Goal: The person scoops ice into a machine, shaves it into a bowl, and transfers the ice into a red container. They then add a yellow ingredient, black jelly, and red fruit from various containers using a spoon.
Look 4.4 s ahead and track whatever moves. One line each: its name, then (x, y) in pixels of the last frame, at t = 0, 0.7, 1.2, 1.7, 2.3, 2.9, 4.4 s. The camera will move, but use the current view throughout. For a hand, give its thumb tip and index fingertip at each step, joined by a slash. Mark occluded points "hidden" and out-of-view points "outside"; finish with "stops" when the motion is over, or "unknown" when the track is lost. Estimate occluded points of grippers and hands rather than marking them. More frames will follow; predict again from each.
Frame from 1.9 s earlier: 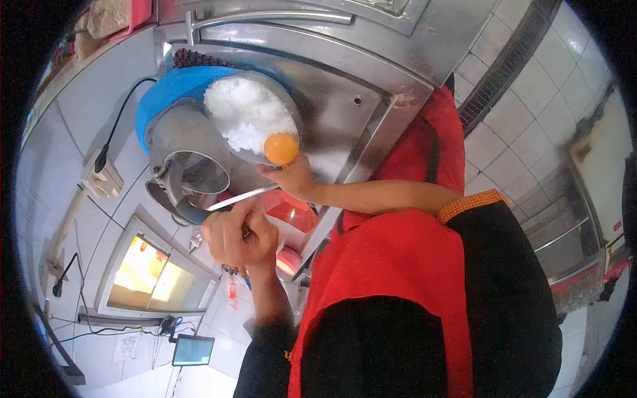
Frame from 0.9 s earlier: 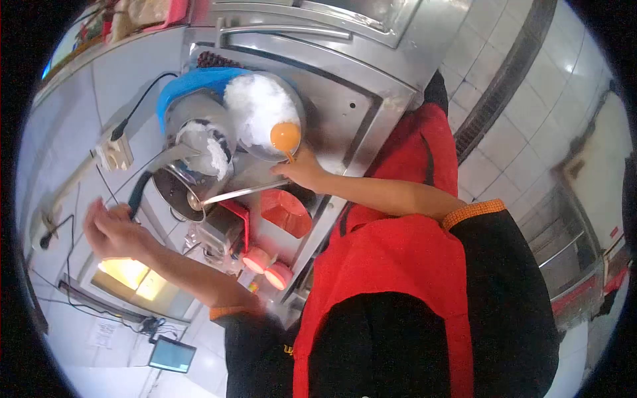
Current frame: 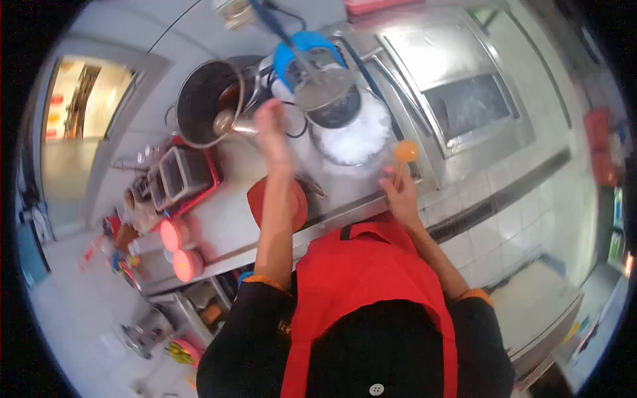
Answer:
orange plastic scoop: (405, 154) (439, 178) (378, 110) (389, 142) (345, 196) (242, 218) (266, 203)
round metal bowl of shaved ice: (352, 134) (352, 134) (351, 129) (361, 155) (314, 218) (239, 232) (237, 215)
left hand: (261, 103)/(271, 95) (274, 85)/(284, 83) (328, 150)/(328, 149) (332, 175)/(329, 169) (293, 253)/(292, 241) (227, 262)/(230, 251) (226, 246)/(226, 241)
right hand: (380, 180)/(385, 168) (414, 190)/(417, 181) (403, 127)/(400, 116) (400, 153)/(404, 150) (352, 188)/(354, 184) (243, 215)/(246, 213) (280, 205)/(284, 204)

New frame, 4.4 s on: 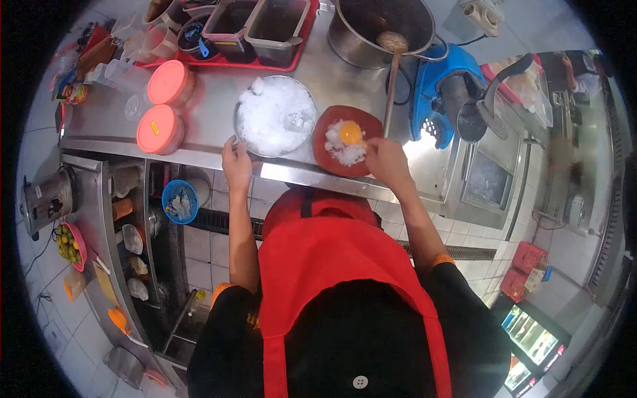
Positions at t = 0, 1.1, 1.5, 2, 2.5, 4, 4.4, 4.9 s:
orange plastic scoop: (351, 133) (301, 92) (302, 98) (304, 105) (305, 111) (356, 139) (365, 147) (345, 129)
left hand: (242, 139)/(239, 134) (250, 132)/(229, 120) (260, 124)/(238, 110) (263, 122)/(245, 107) (274, 117)/(263, 99) (337, 163)/(327, 136) (336, 160)/(327, 131) (311, 156)/(305, 133)
right hand: (370, 146)/(369, 148) (333, 114)/(320, 93) (306, 111)/(306, 108) (306, 111)/(305, 109) (311, 114)/(308, 111) (377, 154)/(375, 151) (381, 161)/(379, 158) (356, 140)/(357, 135)

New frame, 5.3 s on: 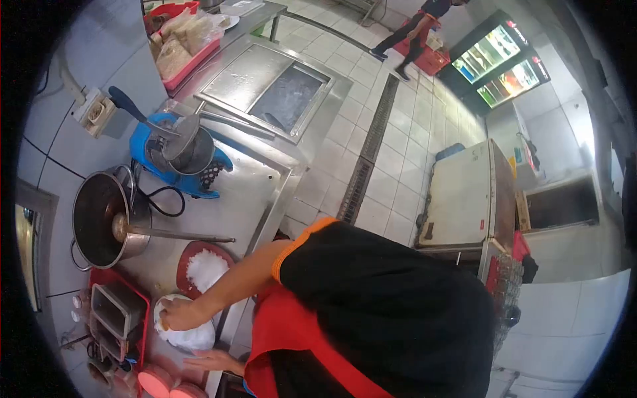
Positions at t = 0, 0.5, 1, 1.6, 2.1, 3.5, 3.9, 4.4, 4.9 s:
orange plastic scoop: hidden hidden hidden hidden hidden (196, 267) (204, 278) (202, 254) (214, 271)
right hand: (176, 323)/(175, 319) (192, 328)/(189, 324) (185, 321)/(182, 318) (184, 320)/(181, 317) (185, 320)/(181, 315) (214, 256)/(211, 254) (218, 265)/(215, 262) (216, 245)/(217, 244) (226, 258)/(222, 257)

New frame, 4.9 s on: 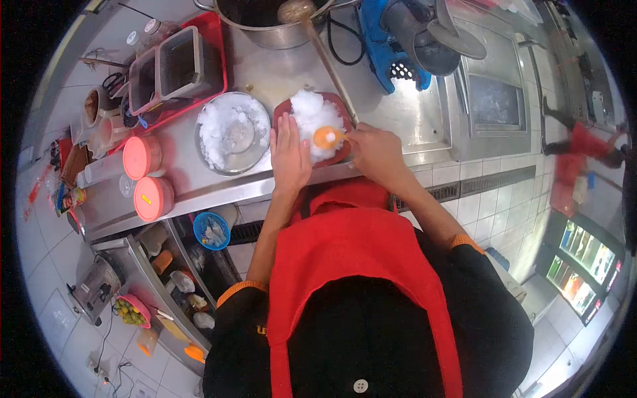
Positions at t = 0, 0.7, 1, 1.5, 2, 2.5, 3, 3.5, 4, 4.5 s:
orange plastic scoop: (328, 138) (330, 145) (334, 130) (338, 130) (329, 109) (322, 96) (310, 111) (324, 113) (285, 125) (317, 110)
left hand: (306, 139)/(291, 114) (309, 142)/(301, 117) (310, 142)/(301, 118) (310, 143)/(301, 119) (301, 141)/(292, 120) (297, 123)/(289, 106) (301, 136)/(295, 120) (309, 138)/(302, 123) (304, 155)/(292, 138) (302, 154)/(295, 139)
right hand: (355, 144)/(350, 138) (358, 145)/(352, 138) (362, 130)/(358, 125) (364, 130)/(364, 131) (354, 109)/(355, 105) (343, 97)/(346, 95) (340, 124)/(335, 114) (346, 111)/(346, 109) (295, 101)/(298, 93) (333, 98)/(336, 97)

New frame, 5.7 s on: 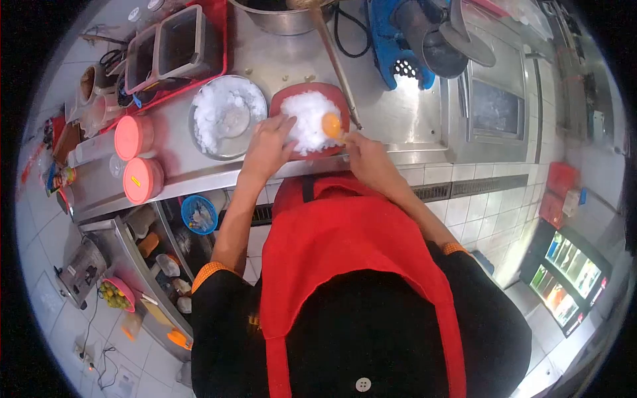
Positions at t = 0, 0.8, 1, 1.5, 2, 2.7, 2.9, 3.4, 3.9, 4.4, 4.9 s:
orange plastic scoop: (332, 126) (331, 132) (335, 122) (300, 100) (313, 137) (293, 117) (297, 140) (321, 137) (339, 113) (285, 111) (304, 115)
left hand: (294, 140)/(293, 117) (305, 142)/(299, 125) (305, 144)/(298, 121) (312, 143)/(300, 119) (300, 143)/(291, 124) (258, 146)/(254, 129) (263, 147)/(261, 129) (305, 133)/(303, 111) (302, 132)/(302, 108) (302, 139)/(298, 126) (276, 109)/(274, 100)
right hand: (352, 140)/(351, 141) (350, 147)/(347, 148) (351, 134)/(349, 134) (320, 96)/(324, 90) (341, 140)/(342, 138) (308, 136)/(312, 131) (301, 151)/(306, 151) (363, 129)/(355, 125) (359, 127)/(359, 126) (297, 91)/(297, 86) (320, 134)/(321, 127)

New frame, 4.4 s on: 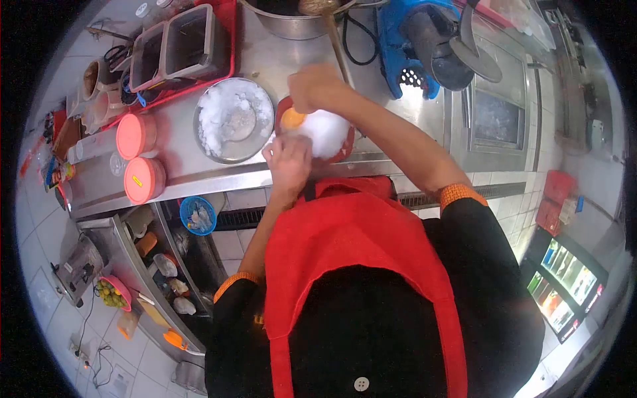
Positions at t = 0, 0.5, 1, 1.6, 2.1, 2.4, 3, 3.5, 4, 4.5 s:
orange plastic scoop: (293, 117) (312, 123) (289, 138) (302, 153) (331, 146) (338, 143) (314, 122) (274, 119) (239, 118) (316, 115)
left hand: (308, 145)/(305, 132) (284, 115)/(283, 106) (313, 118)/(321, 107) (312, 119)/(318, 106) (312, 119)/(318, 107) (311, 115)/(316, 104) (309, 155)/(299, 128) (216, 142)/(194, 132) (207, 144)/(185, 133) (298, 120)/(292, 99)
right hand: (306, 98)/(305, 92) (328, 142)/(329, 135) (286, 164)/(288, 160) (329, 179)/(324, 159) (363, 167)/(351, 144) (374, 155)/(361, 140) (346, 119)/(348, 116) (237, 116)/(233, 103) (253, 110)/(254, 110) (342, 151)/(339, 130)

